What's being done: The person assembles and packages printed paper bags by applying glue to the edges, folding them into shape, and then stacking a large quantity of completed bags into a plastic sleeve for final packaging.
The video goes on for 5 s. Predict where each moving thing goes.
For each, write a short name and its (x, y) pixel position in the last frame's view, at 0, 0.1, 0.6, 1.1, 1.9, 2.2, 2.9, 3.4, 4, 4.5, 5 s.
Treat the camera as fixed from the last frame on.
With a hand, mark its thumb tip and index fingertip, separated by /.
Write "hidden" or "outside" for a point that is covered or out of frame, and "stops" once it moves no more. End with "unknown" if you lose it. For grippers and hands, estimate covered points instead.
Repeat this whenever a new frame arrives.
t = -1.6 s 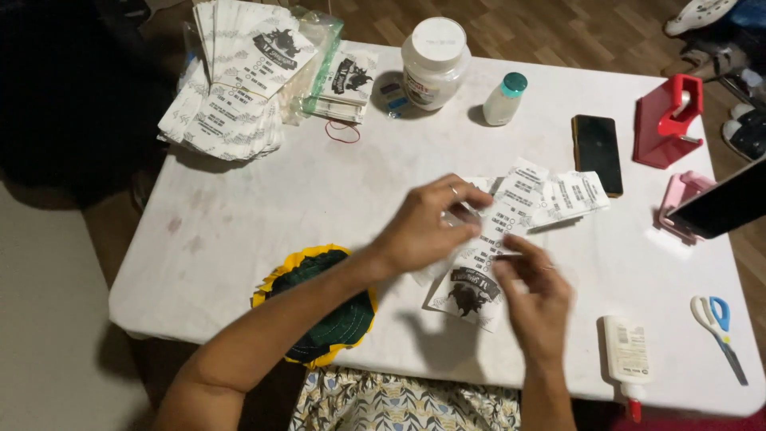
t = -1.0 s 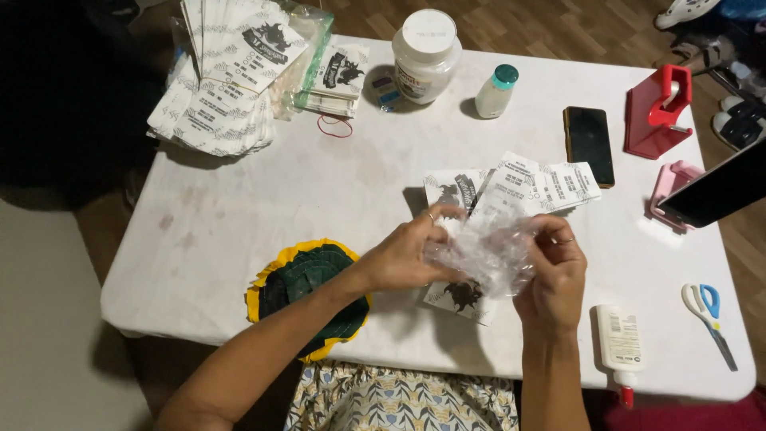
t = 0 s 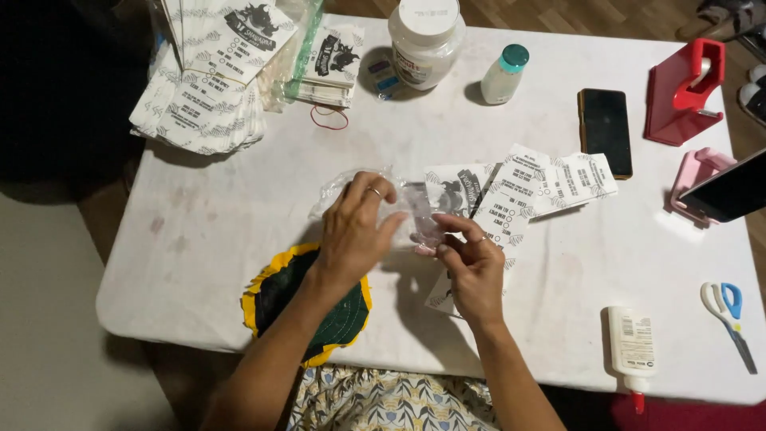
clear plastic sleeve: (381, 213) (382, 213) (330, 189) (340, 204) stops
stack of printed paper bags: (527, 189) (527, 189) (527, 189) (527, 189) (506, 199) (504, 204) (516, 221) (512, 252) (518, 260) (519, 265) (519, 268)
single printed paper bag: (494, 227) (494, 227) (494, 227) (535, 193) (509, 203) (506, 210) hidden hidden hidden hidden hidden
left hand: (403, 218)/(394, 206) (390, 222)/(389, 227) (380, 215)/(387, 206) (448, 238)/(442, 220) (477, 234)/(483, 215) (472, 236)/(481, 220) (479, 244)/(478, 209) (466, 279)/(453, 219) (465, 300)/(445, 224) (457, 284)/(458, 228) (459, 290)/(457, 216)
right hand: (437, 249)/(435, 220) (439, 249)/(433, 230) (534, 209)/(548, 199) (541, 226)/(575, 222) (520, 204)/(503, 169) (523, 220)/(510, 177) (533, 231)/(529, 208) (526, 293)/(523, 230) (464, 314)/(515, 227) (490, 323)/(542, 219) (471, 327)/(468, 243)

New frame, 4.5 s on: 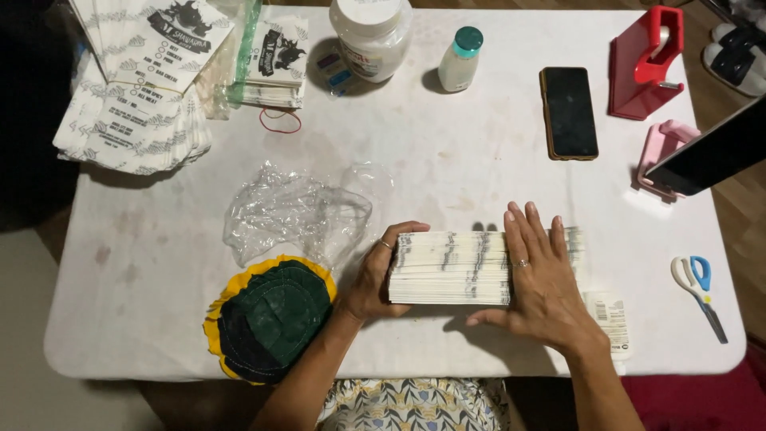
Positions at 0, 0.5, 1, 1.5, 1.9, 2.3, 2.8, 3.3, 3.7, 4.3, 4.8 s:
clear plastic sleeve: (302, 213) (302, 213) (302, 213) (302, 213) (302, 213) (302, 213) (279, 226) (260, 216) (318, 196) (449, 171) (421, 185)
stack of printed paper bags: (483, 267) (483, 274) (471, 262) (479, 262) (478, 282) (517, 261) (440, 237) (418, 262) (403, 237) (458, 223) (431, 233)
left hand: (426, 288)/(422, 229) (427, 296)/(420, 217) (419, 290)/(418, 216) (420, 289)/(421, 210) (433, 286)/(446, 227) (364, 242)/(360, 216) (323, 259)/(339, 193) (344, 272)/(362, 225) (432, 265)/(440, 267) (410, 280)/(421, 280) (468, 256)/(469, 256)
right hand: (464, 323)/(508, 212) (442, 332)/(432, 245) (535, 298)/(544, 216) (529, 297)/(546, 233) (515, 320)/(521, 240) (535, 305)/(538, 276) (452, 267)/(443, 228) (459, 269)/(422, 238) (429, 260)/(444, 255) (470, 236)/(467, 224) (459, 235)/(467, 241)

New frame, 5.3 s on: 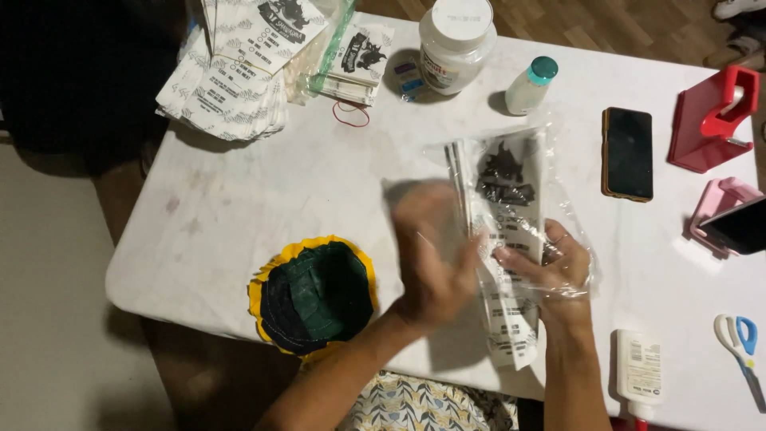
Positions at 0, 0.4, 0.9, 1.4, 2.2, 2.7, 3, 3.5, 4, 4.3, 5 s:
clear plastic sleeve: (509, 210) (494, 220) (487, 243) (450, 260) (456, 272) (424, 256) (419, 245) (423, 245) (423, 240) (429, 242) (428, 244)
stack of printed paper bags: (503, 245) (487, 253) (486, 273) (468, 270) (473, 276) (432, 260) (429, 251) (422, 248) (418, 247) (417, 244) (431, 246)
left hand: (507, 233)/(466, 191) (503, 245)/(485, 245) (468, 246)/(455, 236) (426, 283)/(412, 192) (406, 263)/(417, 264) (502, 291)/(500, 287) (535, 286)/(526, 290) (502, 277)/(493, 285) (551, 312)/(532, 302) (599, 330)/(569, 308) (577, 352)/(576, 282)
right hand: (491, 251)/(515, 225) (481, 255)/(501, 225) (490, 286)/(497, 262) (480, 289)/(478, 281) (549, 327)/(528, 260) (524, 319)/(521, 281) (521, 311)/(520, 283) (517, 315)/(520, 270) (506, 317)/(504, 295) (503, 335)/(497, 319) (477, 305)/(502, 263)

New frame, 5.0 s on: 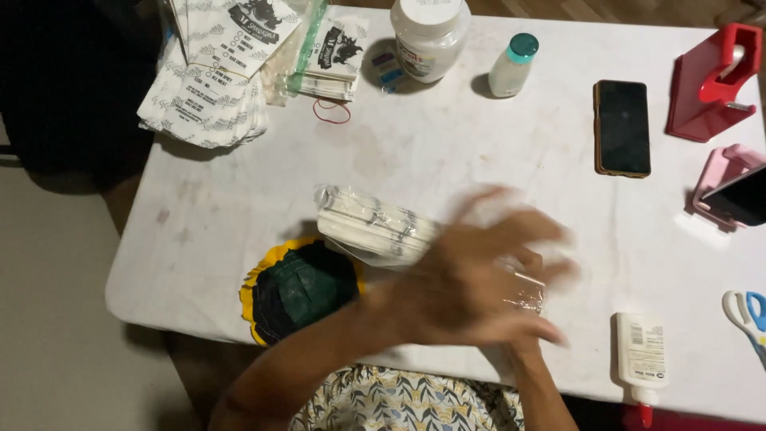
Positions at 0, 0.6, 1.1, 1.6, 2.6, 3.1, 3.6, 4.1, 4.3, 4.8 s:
clear plastic sleeve: (407, 239) (442, 249) (443, 260) (446, 249) (459, 257) (458, 254) (450, 257) (458, 269) stops
stack of printed paper bags: (413, 241) (436, 255) (437, 263) (439, 253) (453, 259) (453, 276) (447, 272) (455, 280) stops
left hand: (555, 342)/(550, 270) (367, 218)/(361, 215) (349, 213)/(357, 220) (387, 255)/(345, 190) (377, 222)/(375, 221) (382, 185)/(374, 199) (387, 176)/(376, 154) (319, 93)/(305, 88) (303, 75)/(271, 48) (281, 88)/(205, 23)
right hand: (462, 298)/(487, 254) (509, 262)/(505, 260) (547, 265)/(529, 268) (568, 244)/(550, 250) (576, 256)/(563, 265) (547, 230)/(544, 244) (531, 240)/(531, 241) (368, 68)/(363, 47) (329, 49)/(333, 18) (322, 72)/(340, 29)

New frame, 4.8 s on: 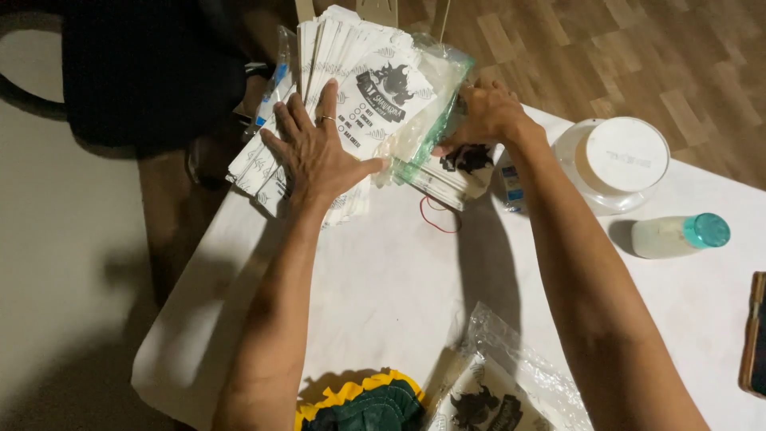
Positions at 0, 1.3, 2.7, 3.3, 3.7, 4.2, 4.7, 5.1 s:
stack of printed paper bags: (457, 162) (459, 174) outside (713, 310) (694, 351) (707, 305) outside outside
left hand: (388, 165)/(329, 80) (389, 164)/(328, 80) (526, 260)/(544, 183) (635, 348)/(630, 297) (645, 380)/(650, 312) (657, 358)/(623, 304) (699, 396)/(685, 363) outside
right hand: (435, 156)/(465, 107) (440, 165)/(463, 129) outside (612, 353)/(686, 314) (600, 379)/(609, 358) (609, 341)/(645, 304) (695, 370)/(744, 359) outside

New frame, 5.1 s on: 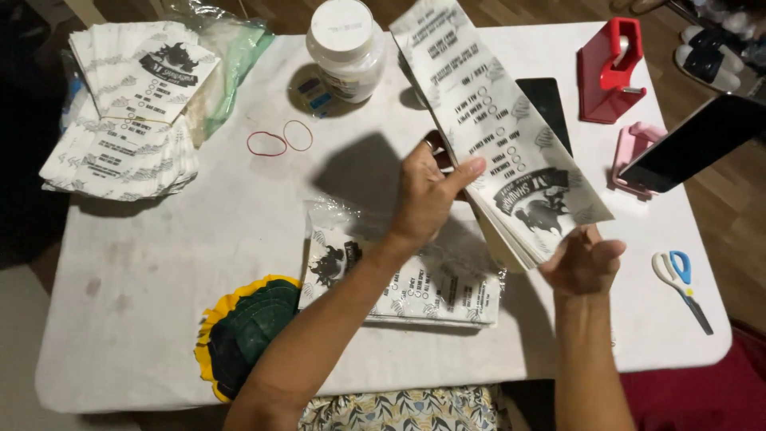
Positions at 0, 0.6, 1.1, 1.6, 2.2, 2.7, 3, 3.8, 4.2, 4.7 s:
clear plastic sleeve: (401, 273) (394, 266) (389, 263) (389, 262) (387, 262) (385, 265) (386, 266) (386, 262) (384, 256) (385, 256)
stack of printed paper bags: (500, 134) (643, 263) (590, 268) (560, 263) (560, 256) (565, 265) (558, 265) (549, 253) (540, 248) (532, 249)
left hand: (485, 166)/(454, 175) (522, 266)/(505, 203) (468, 233)/(468, 214) (443, 224)/(458, 207) (441, 214)/(458, 198) (444, 217)/(472, 203) (432, 221)/(462, 240) (481, 225)/(503, 202) (487, 242)/(469, 215) (490, 262)/(484, 229)
right hand: (620, 234)/(579, 208) (686, 314)/(710, 308) (640, 296)/(642, 283) (611, 285)/(613, 265) (641, 271)/(625, 249) (650, 283)/(630, 265) (631, 271)/(618, 252) (601, 269)/(603, 238) (592, 266)/(590, 245) (586, 264)/(582, 238)

